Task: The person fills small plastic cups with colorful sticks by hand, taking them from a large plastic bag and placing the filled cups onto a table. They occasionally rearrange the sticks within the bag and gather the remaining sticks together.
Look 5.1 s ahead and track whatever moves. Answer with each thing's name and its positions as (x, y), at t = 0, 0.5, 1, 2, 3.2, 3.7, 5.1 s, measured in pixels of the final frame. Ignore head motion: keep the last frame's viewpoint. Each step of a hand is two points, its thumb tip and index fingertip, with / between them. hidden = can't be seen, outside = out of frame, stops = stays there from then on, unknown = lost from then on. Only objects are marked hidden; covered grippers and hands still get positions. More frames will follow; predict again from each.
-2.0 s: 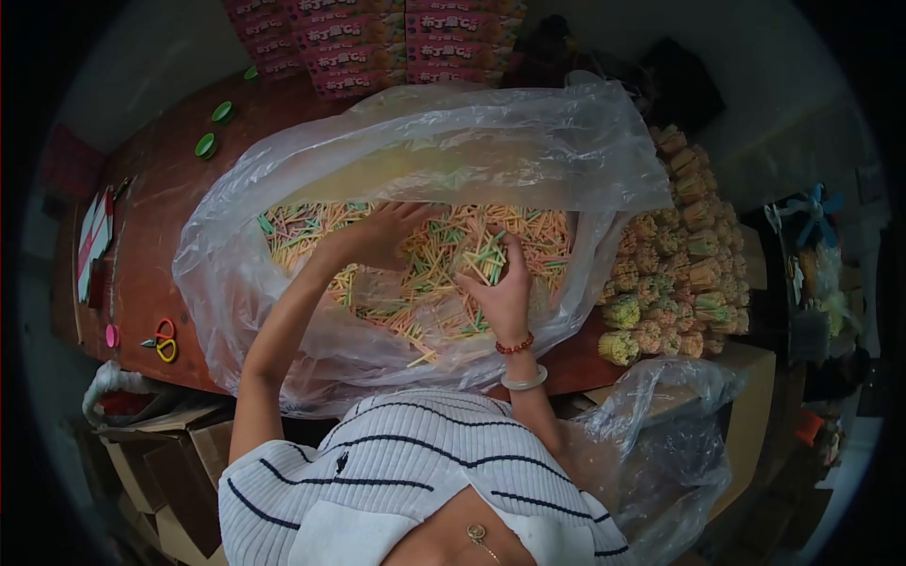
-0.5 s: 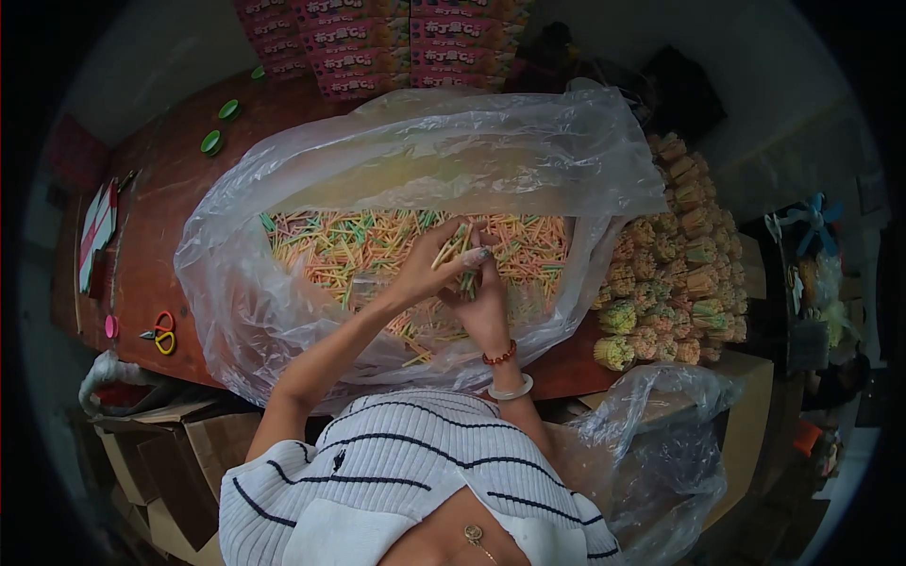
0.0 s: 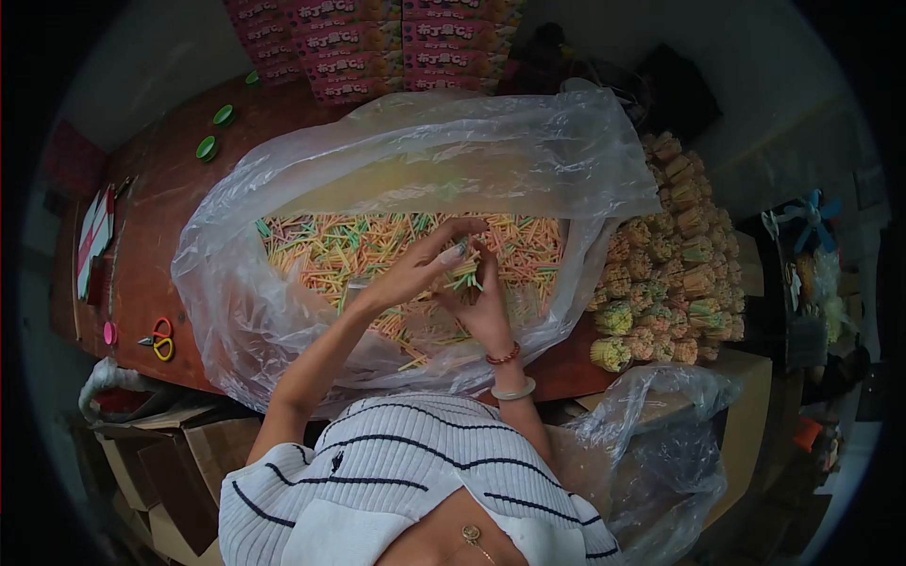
small clear plastic cup: (463, 275) (450, 271) (446, 267) (459, 262) (463, 283) (657, 295) (708, 343)
left hand: (465, 259)/(480, 223) (450, 237)/(475, 211) (426, 263)/(432, 247) (432, 270)/(445, 235) (413, 248)/(422, 226) (406, 266)/(417, 253) (435, 283)/(457, 246)
right hand: (444, 284)/(470, 244) (434, 277)/(462, 239) (426, 283)/(451, 246) (436, 275)/(470, 220) (434, 295)/(489, 237) (637, 294)/(688, 284) (722, 314)/(741, 314)

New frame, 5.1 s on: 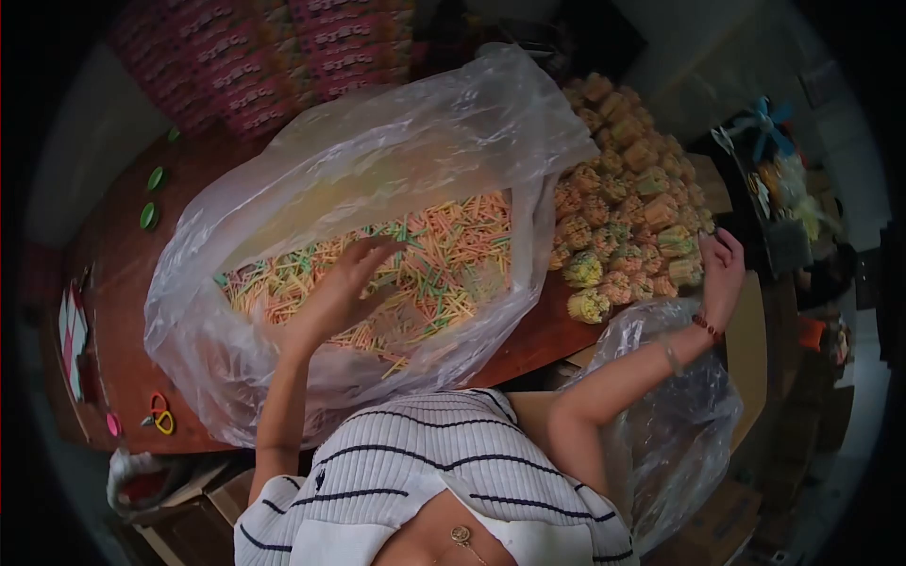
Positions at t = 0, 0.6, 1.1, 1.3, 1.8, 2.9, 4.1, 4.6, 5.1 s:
small clear plastic cup: hidden (490, 231) (475, 247) (460, 263) (455, 254) (456, 267) (467, 243) (459, 265) (452, 273)
large clear plastic bag: (365, 252) (356, 222) (361, 231) (362, 242) stops
left hand: (389, 286)/(400, 243) (405, 82)/(402, 69) (338, 190)/(358, 164) (343, 168)/(362, 147) (374, 243)/(382, 209) (460, 247)/(458, 232) (394, 249)/(392, 199) (429, 213)/(440, 205) (460, 244)/(452, 216)
right hand: (691, 240)/(712, 235) (473, 236)/(503, 189) (462, 259)/(477, 232) (452, 275)/(470, 244) (438, 267)/(457, 231) (426, 278)/(448, 232) (459, 260)/(476, 214) (434, 287)/(451, 241) (434, 290)/(459, 235)

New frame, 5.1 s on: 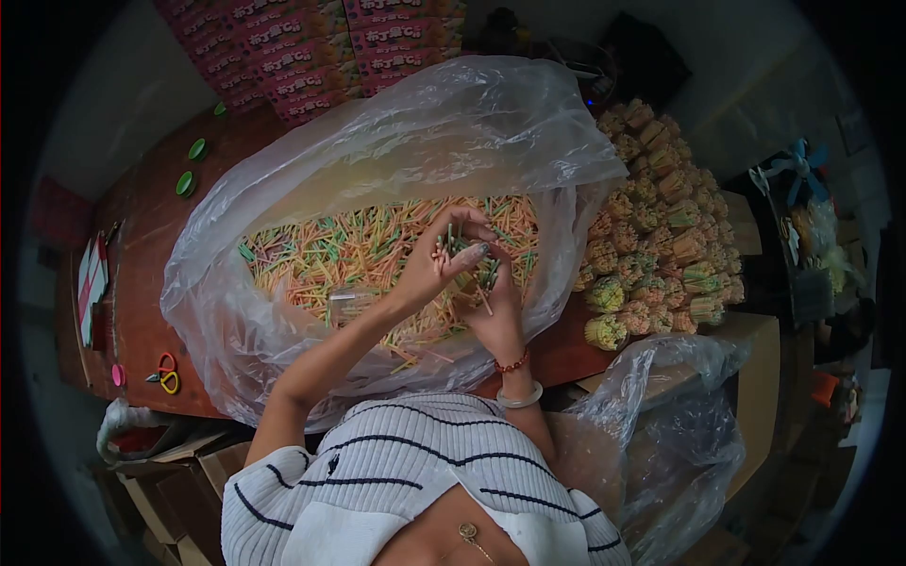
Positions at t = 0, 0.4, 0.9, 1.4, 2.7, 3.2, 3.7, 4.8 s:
small clear plastic cup: (474, 280) (477, 273) (467, 269) (464, 275) (447, 276) (452, 278) (444, 269) (655, 139)
left hand: (484, 252)/(481, 224) (479, 238)/(494, 208) (446, 231)/(464, 196) (453, 264)/(464, 246) (422, 257)/(427, 240) (434, 286)/(448, 275) (459, 246)/(462, 231) (354, 257)/(359, 223)
right hand: (454, 295)/(486, 244) (451, 282)/(489, 232) (448, 277)/(490, 229) (446, 285)/(473, 242) (426, 288)/(456, 241) (436, 285)/(465, 239) (486, 272)/(507, 247) (640, 137)/(668, 133)

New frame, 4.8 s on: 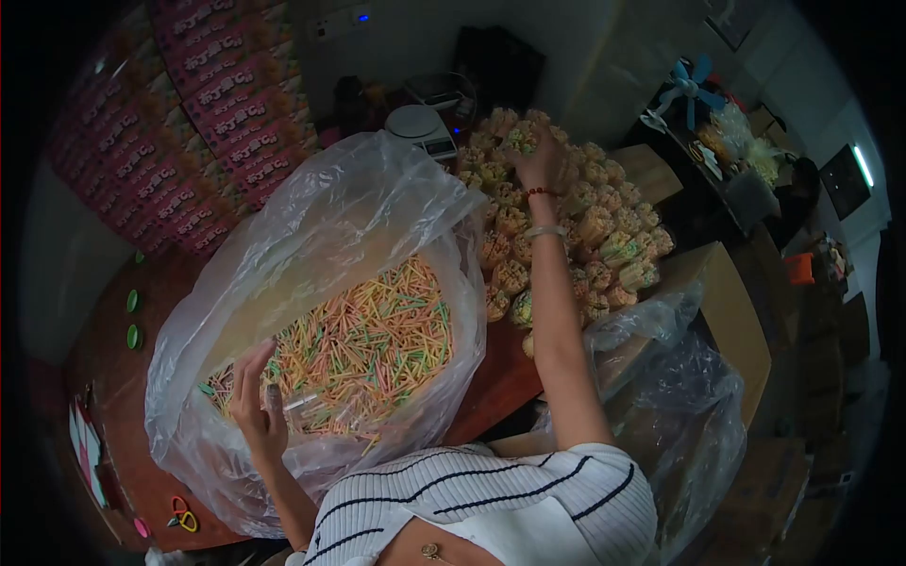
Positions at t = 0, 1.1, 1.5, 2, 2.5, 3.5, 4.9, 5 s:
small clear plastic cup: hidden (350, 412) (390, 283) (413, 272) (408, 327) (381, 357) stops
left hand: (273, 380)/(269, 348) (305, 418)/(299, 374) (329, 373)/(308, 323) (382, 382)/(349, 316) (388, 385)/(362, 338) (366, 336)/(359, 306) (348, 328)/(350, 330) (357, 334)/(358, 331)
right hand: (505, 147)/(532, 130) (368, 424)/(334, 398) (368, 297)/(374, 249) (378, 277)/(398, 226) (398, 350)/(405, 303) (364, 377)/(371, 333) stops

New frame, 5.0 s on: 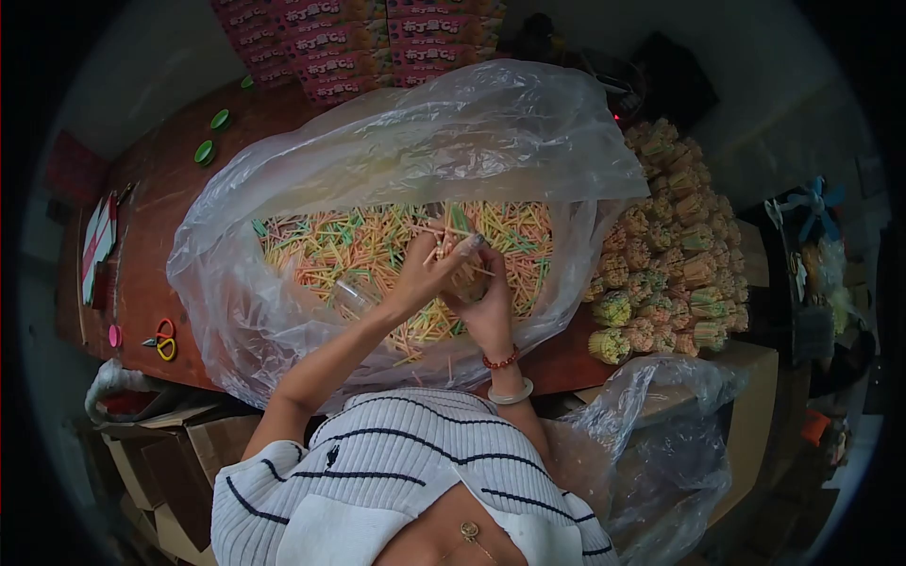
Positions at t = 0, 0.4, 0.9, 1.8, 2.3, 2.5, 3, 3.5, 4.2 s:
small clear plastic cup: (467, 279) (480, 272) (490, 261) (465, 284) (461, 292) (471, 284) (462, 287) (450, 279) (481, 278)
left hand: (469, 242)/(465, 240) (428, 241)/(444, 214) (375, 296)/(398, 239) (441, 237)/(459, 226) (467, 281)/(480, 248) (460, 263)/(478, 216) (480, 308)/(485, 244) (425, 246)/(440, 215) (453, 293)/(464, 262)
right hand: (438, 289)/(470, 247) (485, 262)/(488, 231) (468, 278)/(464, 254) (441, 300)/(464, 252) (429, 302)/(463, 251) (452, 286)/(471, 244) (442, 290)/(463, 246) (432, 294)/(456, 245) (465, 287)/(490, 243)

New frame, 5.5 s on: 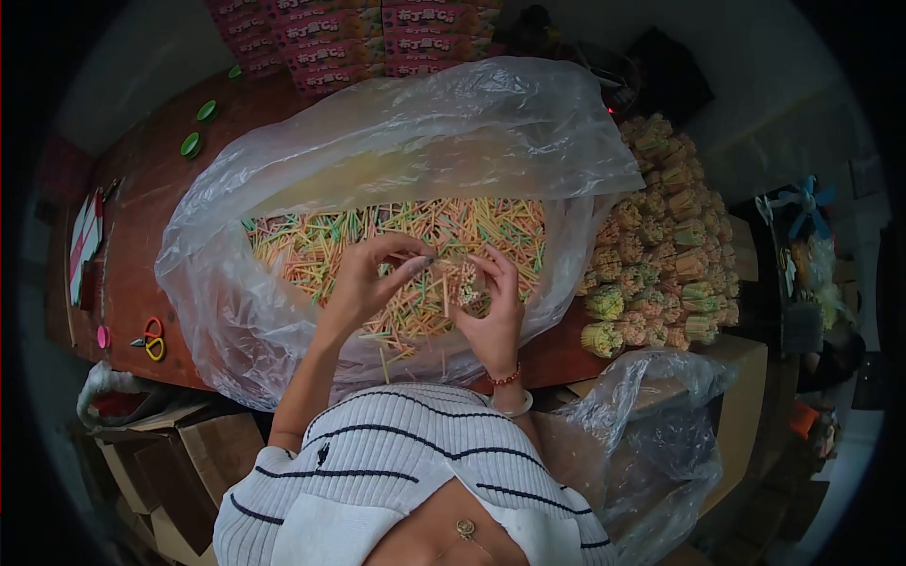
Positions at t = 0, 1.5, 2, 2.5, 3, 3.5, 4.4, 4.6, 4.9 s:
small clear plastic cup: (473, 290) (660, 173) (655, 163) (663, 166) (661, 167) hidden hidden hidden hidden
small clear plastic cup: hidden (364, 287) (364, 300) (369, 299) (363, 292) (445, 241) (531, 114) (511, 148) (446, 218)
large clear plastic bag: (396, 235) (396, 235) (396, 235) (396, 235) (396, 235) (396, 235) (373, 212) stops
left hand: (423, 264)/(427, 251) (373, 299)/(370, 253) (379, 321)/(378, 264) (378, 322)/(379, 265) (372, 314)/(372, 259) (396, 236)/(411, 240) (343, 188)/(316, 149) (341, 228)/(338, 154) (371, 196)/(352, 139)
right hand: (447, 302)/(486, 249) (656, 161)/(678, 163) (646, 163)/(675, 155) (654, 161)/(680, 158) (683, 173)/(700, 176) (417, 265)/(444, 210) (492, 104)/(515, 67) (469, 148)/(492, 104) (423, 231)/(447, 189)

